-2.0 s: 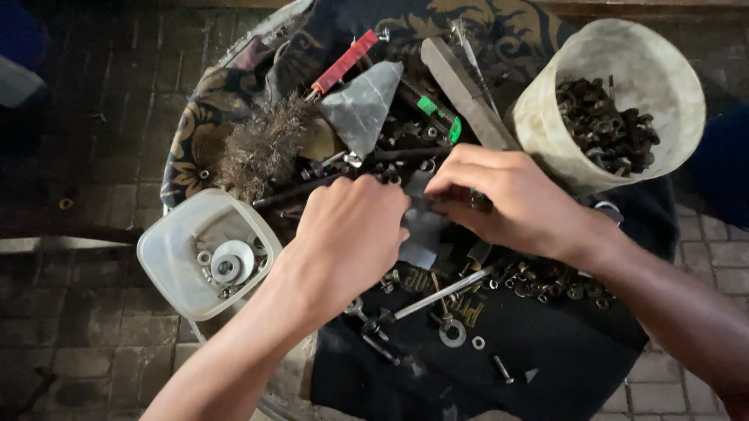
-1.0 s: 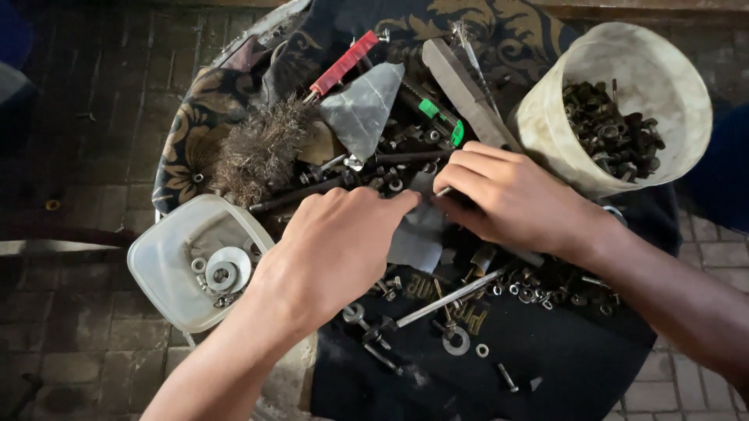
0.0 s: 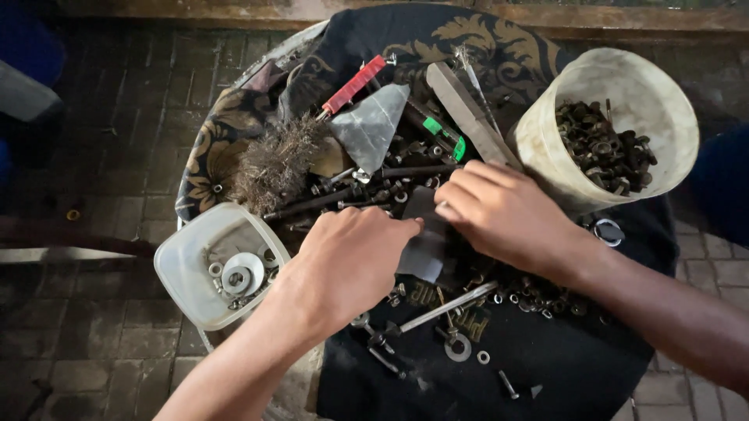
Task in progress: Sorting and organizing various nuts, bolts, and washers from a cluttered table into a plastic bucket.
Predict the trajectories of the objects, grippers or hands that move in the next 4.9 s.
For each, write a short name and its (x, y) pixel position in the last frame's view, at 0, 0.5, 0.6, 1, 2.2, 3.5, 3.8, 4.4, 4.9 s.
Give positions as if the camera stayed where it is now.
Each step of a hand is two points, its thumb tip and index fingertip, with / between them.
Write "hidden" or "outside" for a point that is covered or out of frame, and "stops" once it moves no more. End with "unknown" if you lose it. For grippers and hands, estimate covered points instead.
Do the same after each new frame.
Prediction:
small metal bolt: (444, 205) (446, 200) (433, 219) (441, 202) (432, 214) (436, 208) (430, 221) (435, 212) (437, 210)
left hand: (366, 245)/(417, 233) (373, 250)/(418, 225) (373, 249)/(415, 220) (371, 252)/(414, 224) (392, 257)/(408, 228) (393, 256)/(402, 233) (394, 255)/(403, 233) (395, 257)/(397, 241) (398, 255)/(398, 240)
right hand: (440, 206)/(445, 206) (440, 198)/(458, 202) (433, 225)/(439, 221) (430, 209)/(443, 202) (430, 214)/(432, 215) (421, 213)/(439, 211) (420, 217)/(438, 217) (423, 218)/(437, 215) (430, 215)/(444, 210)

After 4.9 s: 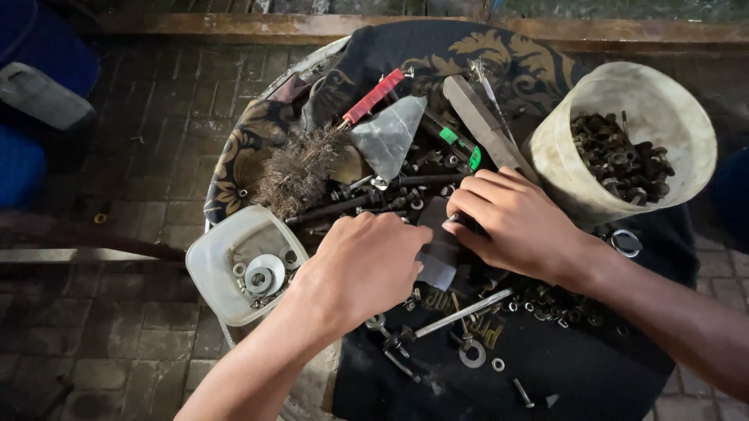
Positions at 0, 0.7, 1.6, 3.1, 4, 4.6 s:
small metal bolt: (453, 218) (452, 218) (449, 225) (447, 233) (451, 228) (452, 216)
left hand: (415, 261)/(415, 246) (416, 264)/(416, 244) (415, 266)/(420, 239) (413, 265)/(409, 254) (410, 254)/(391, 268) (411, 258)/(392, 265)
right hand: (446, 222)/(460, 217) (442, 224)/(454, 221) (440, 230)/(457, 227) (441, 238)/(454, 234) (450, 232)/(458, 233) (445, 223)/(458, 218)

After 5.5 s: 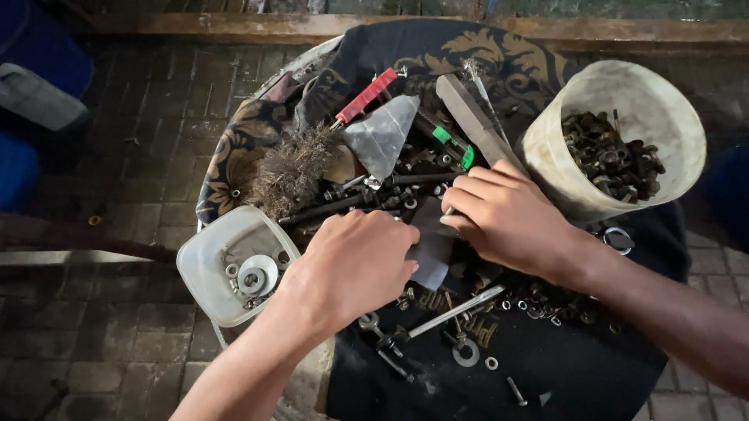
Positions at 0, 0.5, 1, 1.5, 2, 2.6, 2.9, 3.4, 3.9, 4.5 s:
small metal bolt: (449, 210) (436, 229) (437, 228) (438, 230) (444, 223) (448, 211) (450, 213) (436, 233) (446, 215) (444, 210)
right hand: (439, 218)/(458, 217) (435, 235)/(447, 235) (433, 229)/(445, 226) (435, 229)/(450, 226) (439, 224)/(455, 222) (439, 214)/(460, 214) (443, 216)/(462, 216) (432, 238)/(444, 233) (441, 221)/(456, 220) (442, 217)/(454, 216)

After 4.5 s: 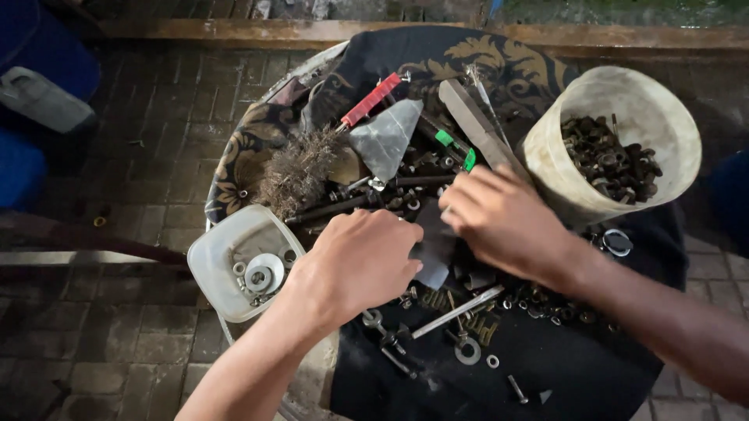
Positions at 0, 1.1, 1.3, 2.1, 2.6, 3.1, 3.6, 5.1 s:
small metal bolt: (447, 210) (438, 223) (434, 230) (446, 207) (434, 229) (449, 212) (444, 220) (435, 231)
left hand: (412, 255)/(393, 260) (411, 261)/(400, 252) (412, 260)/(403, 252) (407, 258)/(412, 237) stops
right hand: (445, 218)/(456, 217) (434, 228)/(444, 227) (433, 238)/(441, 232) (438, 209)/(457, 206) (428, 231)/(442, 227) (442, 214)/(457, 211) (440, 228)/(454, 222) (427, 236)/(443, 232)

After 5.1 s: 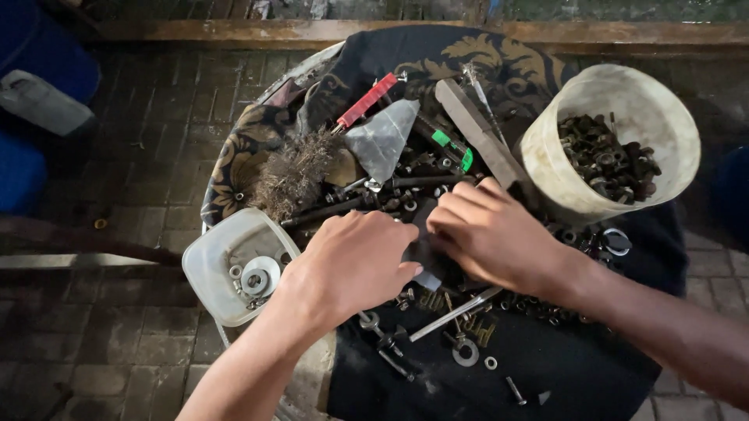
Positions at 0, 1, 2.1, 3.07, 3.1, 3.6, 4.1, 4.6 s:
small metal bolt: (434, 234) (433, 236) (446, 209) (448, 207) (450, 205) (430, 241) (450, 207) (429, 245)
right hand: (427, 239)/(443, 234) (427, 238)/(442, 236) (440, 210)/(457, 211) (441, 216)/(456, 214) (445, 207)/(461, 206) (428, 239)/(441, 242) (443, 210)/(457, 207) (429, 246)/(441, 245)

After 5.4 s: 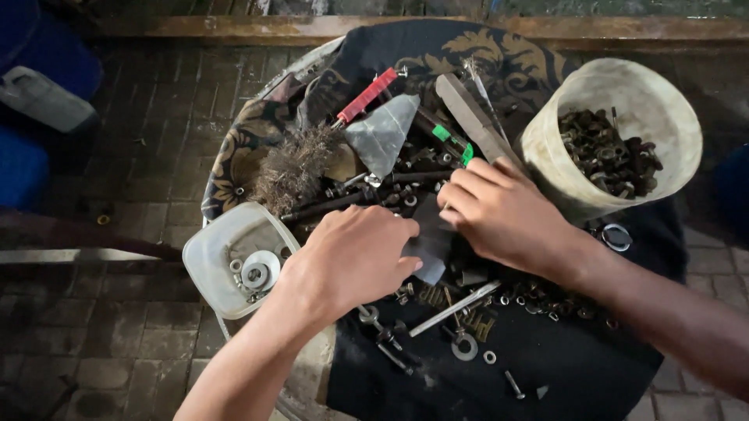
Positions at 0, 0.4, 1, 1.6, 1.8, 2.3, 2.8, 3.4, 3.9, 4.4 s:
small metal bolt: (446, 207) (444, 212) (443, 212) (440, 213) (441, 212) (441, 215) (449, 203) (444, 213) (436, 226) (448, 202)
right hand: (439, 213)/(453, 210) (441, 222)/(454, 217) (441, 216)/(453, 211) (435, 216)/(455, 212) (435, 217)/(451, 210) (436, 219)/(447, 214) (440, 206)/(457, 202) (438, 219)/(447, 213) (434, 230)/(445, 229) (441, 207)/(454, 200)

